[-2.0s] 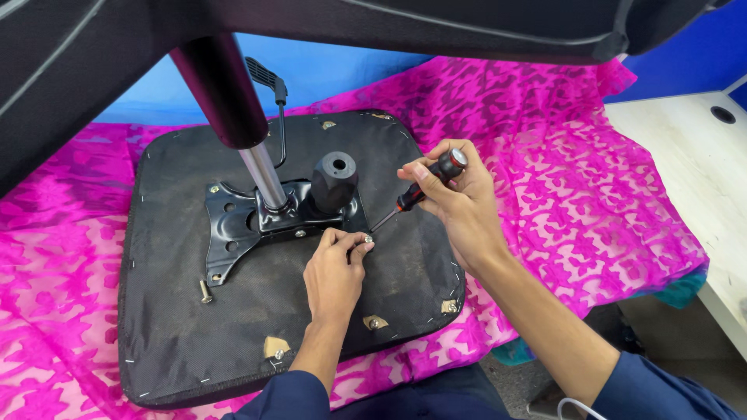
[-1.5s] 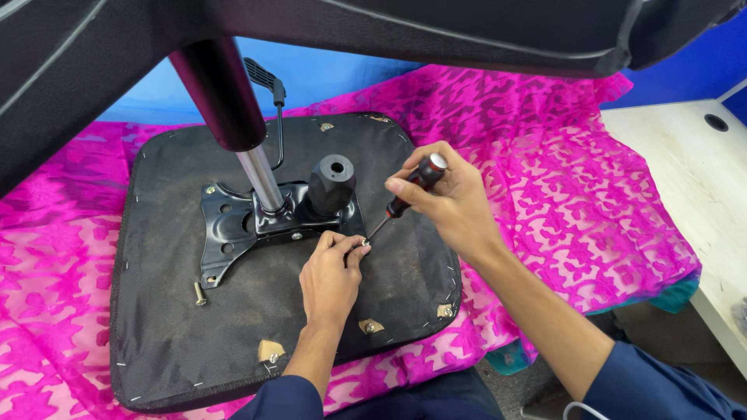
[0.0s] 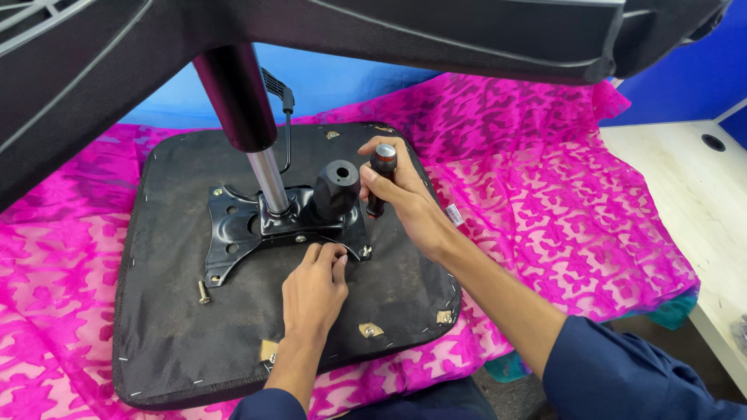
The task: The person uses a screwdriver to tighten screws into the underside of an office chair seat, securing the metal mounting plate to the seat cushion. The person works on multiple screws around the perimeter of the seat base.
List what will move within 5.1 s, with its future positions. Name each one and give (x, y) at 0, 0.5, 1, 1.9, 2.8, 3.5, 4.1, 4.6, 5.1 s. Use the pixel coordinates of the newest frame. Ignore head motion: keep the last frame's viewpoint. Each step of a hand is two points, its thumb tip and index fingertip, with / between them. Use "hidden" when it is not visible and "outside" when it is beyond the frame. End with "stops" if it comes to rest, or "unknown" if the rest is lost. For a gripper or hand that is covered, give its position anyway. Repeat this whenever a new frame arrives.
black and red screwdriver: (378, 195) (388, 209) (374, 201) (389, 208) (384, 202) (387, 209) (387, 227) (369, 226) (397, 217)
silver screw: (366, 251) (365, 251) (363, 251) (373, 259) (371, 259) (369, 267) (372, 270) (370, 271) (366, 269)
left hand: (343, 257)/(342, 251) (345, 254)/(339, 255) (345, 258)/(338, 260) (340, 268)/(332, 280) stops
right hand: (367, 172)/(365, 155) (364, 187)/(390, 172) (360, 190)/(362, 179) (375, 198)/(369, 185) (372, 196)/(369, 174) (374, 195)/(374, 167) (348, 202)/(378, 210) (351, 231)/(353, 206) (374, 177)/(386, 188)

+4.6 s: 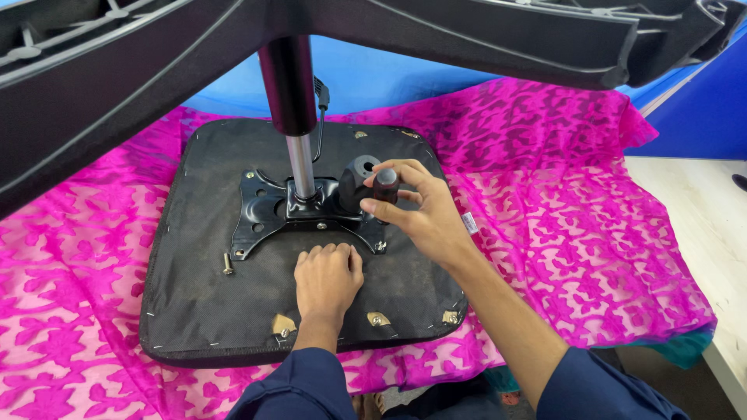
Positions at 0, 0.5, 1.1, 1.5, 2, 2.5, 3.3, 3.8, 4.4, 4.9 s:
black and red screwdriver: (384, 205) (410, 201) (409, 204) (408, 190) (408, 199) (396, 187) (403, 216) (396, 198) (399, 191) (399, 191)
left hand: (352, 249)/(345, 265) (352, 248)/(344, 260) (352, 247)/(344, 261) (352, 245)/(345, 260) (352, 248)/(345, 263) (355, 217)/(354, 236) (431, 191)/(417, 168) (411, 163)/(401, 138) (418, 178)/(408, 145) (419, 180)/(411, 148)
right hand: (367, 208)/(370, 186) (393, 162)/(402, 174) (385, 187)/(413, 180) (400, 179)/(399, 152) (379, 172)/(403, 175) (374, 187)/(394, 170) (393, 203)/(392, 175) (389, 226)/(391, 208) (395, 208)/(392, 186) (395, 209)/(392, 186)

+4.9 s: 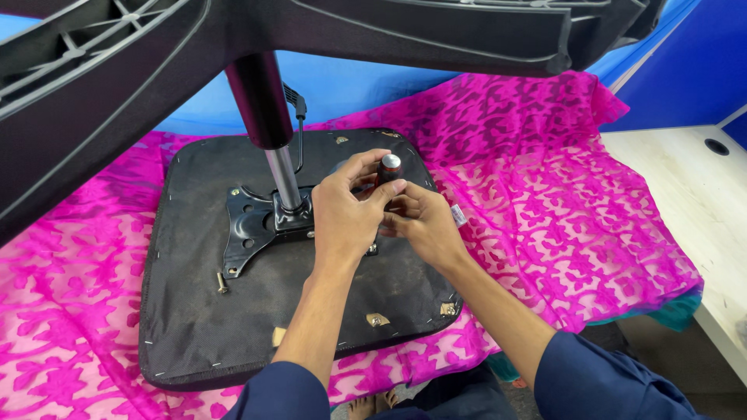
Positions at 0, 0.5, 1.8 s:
left hand: (401, 183)/(390, 151) (402, 183)/(390, 151) (412, 176)/(405, 155)
right hand: (381, 213)/(376, 190) (379, 213)/(374, 188) (388, 207)/(379, 172)

